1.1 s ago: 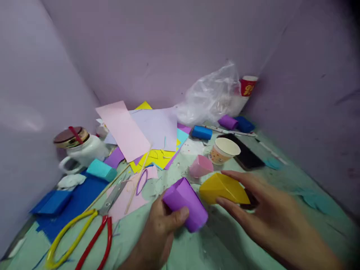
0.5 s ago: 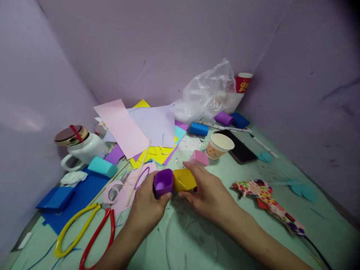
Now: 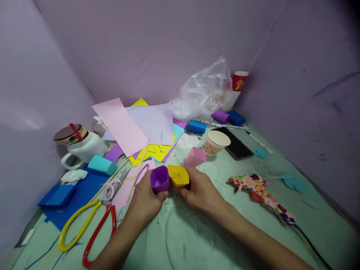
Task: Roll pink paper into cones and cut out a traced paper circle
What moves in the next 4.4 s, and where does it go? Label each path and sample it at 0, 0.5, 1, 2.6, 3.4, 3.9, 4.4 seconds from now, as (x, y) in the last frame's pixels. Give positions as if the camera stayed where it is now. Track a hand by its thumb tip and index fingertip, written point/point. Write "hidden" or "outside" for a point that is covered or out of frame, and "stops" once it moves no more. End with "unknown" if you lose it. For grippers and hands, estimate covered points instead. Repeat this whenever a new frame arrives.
purple paper cone: (160, 180) (162, 178) (157, 176) hidden (153, 168) stops
yellow paper cone: (179, 176) (179, 174) (175, 175) hidden (173, 164) (175, 161) (175, 161)
pink paper cone: (195, 157) (195, 157) (195, 158) (197, 168) (209, 159) (209, 162) (200, 173)
thin pink paper strip: hidden hidden hidden hidden (190, 161) (186, 168) hidden
left hand: (165, 190)/(162, 173) (167, 188)/(163, 171) (163, 184)/(157, 168) unknown
right hand: (179, 187)/(176, 178) (181, 188)/(175, 176) (197, 169)/(198, 145) (201, 165)/(194, 164) (216, 154)/(207, 151) (213, 155)/(205, 153) (209, 168)/(193, 161)

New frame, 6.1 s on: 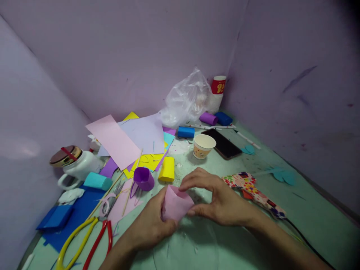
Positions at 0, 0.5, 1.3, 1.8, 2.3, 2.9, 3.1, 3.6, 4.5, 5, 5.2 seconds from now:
purple paper cone: (144, 178) (144, 178) (144, 178) (144, 178) (144, 178) (144, 178) (144, 178) (144, 178) (144, 178) (154, 210) (161, 212)
pink paper cone: (177, 205) (180, 203) (209, 194) (210, 215) (204, 211) (205, 208) (206, 211) (214, 216) (210, 209) (212, 210) (209, 209)
clear round plate: (186, 241) (186, 241) (186, 241) (189, 248) (194, 259) (195, 261) outside (203, 258) (182, 219) stops
left hand: (176, 223)/(182, 195) (187, 222)/(181, 187) (168, 210)/(160, 186) (168, 238)/(157, 209) (168, 223)/(162, 206) (165, 228)/(163, 215) (167, 231)/(168, 224) (173, 245)/(172, 250) (145, 186)/(143, 173) (146, 216)/(142, 218) (157, 226)/(154, 229)
right hand: (187, 214)/(177, 192) (184, 215)/(187, 220) (214, 190)/(214, 195) (213, 211)/(216, 222) (206, 203)/(209, 215) (208, 203)/(211, 213) (209, 204)/(213, 217) (217, 209)/(217, 222) (210, 205)/(211, 211) (215, 204)/(221, 221) (213, 206)/(219, 222)

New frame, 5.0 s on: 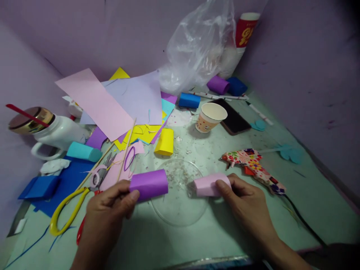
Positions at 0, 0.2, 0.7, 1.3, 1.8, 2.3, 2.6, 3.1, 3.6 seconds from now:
purple paper cone: (149, 184) (157, 185) (147, 185) (147, 176) (143, 159) stops
yellow paper cone: (165, 142) (165, 142) (165, 142) (165, 142) (165, 142) (165, 142) (165, 142) (164, 147) (184, 130)
left hand: (140, 191)/(136, 192) (152, 199)/(149, 201) (140, 203)/(141, 199) (133, 191)/(135, 186) (121, 191)/(121, 178) (113, 193)/(115, 182) (140, 202)/(150, 200) (142, 197)/(152, 196) (142, 196)/(152, 194)
right hand: (216, 180)/(219, 195) (214, 182)/(218, 196) (214, 184)/(216, 195) (214, 186)/(213, 189) (216, 188)/(219, 185) (204, 147)/(195, 142) (167, 133)/(163, 122) (168, 151)/(149, 145) (178, 150)/(170, 125)

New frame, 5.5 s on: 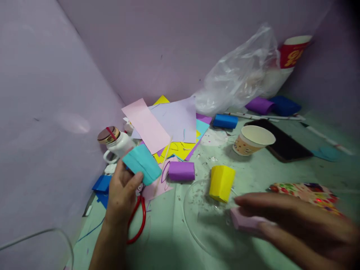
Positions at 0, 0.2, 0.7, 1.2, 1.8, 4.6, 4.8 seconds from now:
purple paper cone: (182, 171) (182, 171) (182, 171) (182, 171) (185, 173) (193, 190) (193, 190)
turquoise paper cone: (142, 164) (158, 178) (168, 214) (178, 216) (183, 210) (191, 225) (191, 225)
blue paper cone: (225, 121) (225, 121) (225, 121) (225, 121) (225, 121) outside outside
left hand: (140, 169)/(136, 152) (157, 186)/(148, 160) (170, 219)/(150, 191) (178, 220)/(167, 203) (175, 219)/(168, 198) (161, 235)/(156, 215) (170, 256)/(172, 242)
right hand: (244, 230)/(231, 199) (206, 244)/(196, 195) (289, 198)/(277, 189) (231, 162)/(217, 160) (182, 168)/(167, 175) outside/(343, 230) outside

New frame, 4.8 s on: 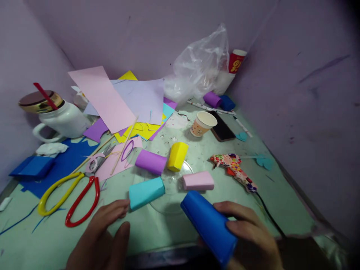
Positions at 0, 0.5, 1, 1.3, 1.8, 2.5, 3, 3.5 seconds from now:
blue paper cone: (209, 227) (188, 217) (189, 219) (189, 219) (192, 268) (188, 224) (186, 217) (185, 217)
left hand: (121, 221)/(124, 209) (169, 238)/(177, 225) (170, 236)/(177, 222) (176, 262)/(173, 217) (175, 250)/(188, 239) (135, 211)/(124, 195) (141, 205)/(122, 196) (143, 211)/(126, 200)
right hand: (215, 241)/(227, 227) (202, 229)/(194, 218) (200, 239)/(199, 219) (204, 248)/(200, 229) (239, 268)/(222, 262) (208, 231)/(192, 227) (199, 231)/(189, 218) (201, 238)/(193, 216)

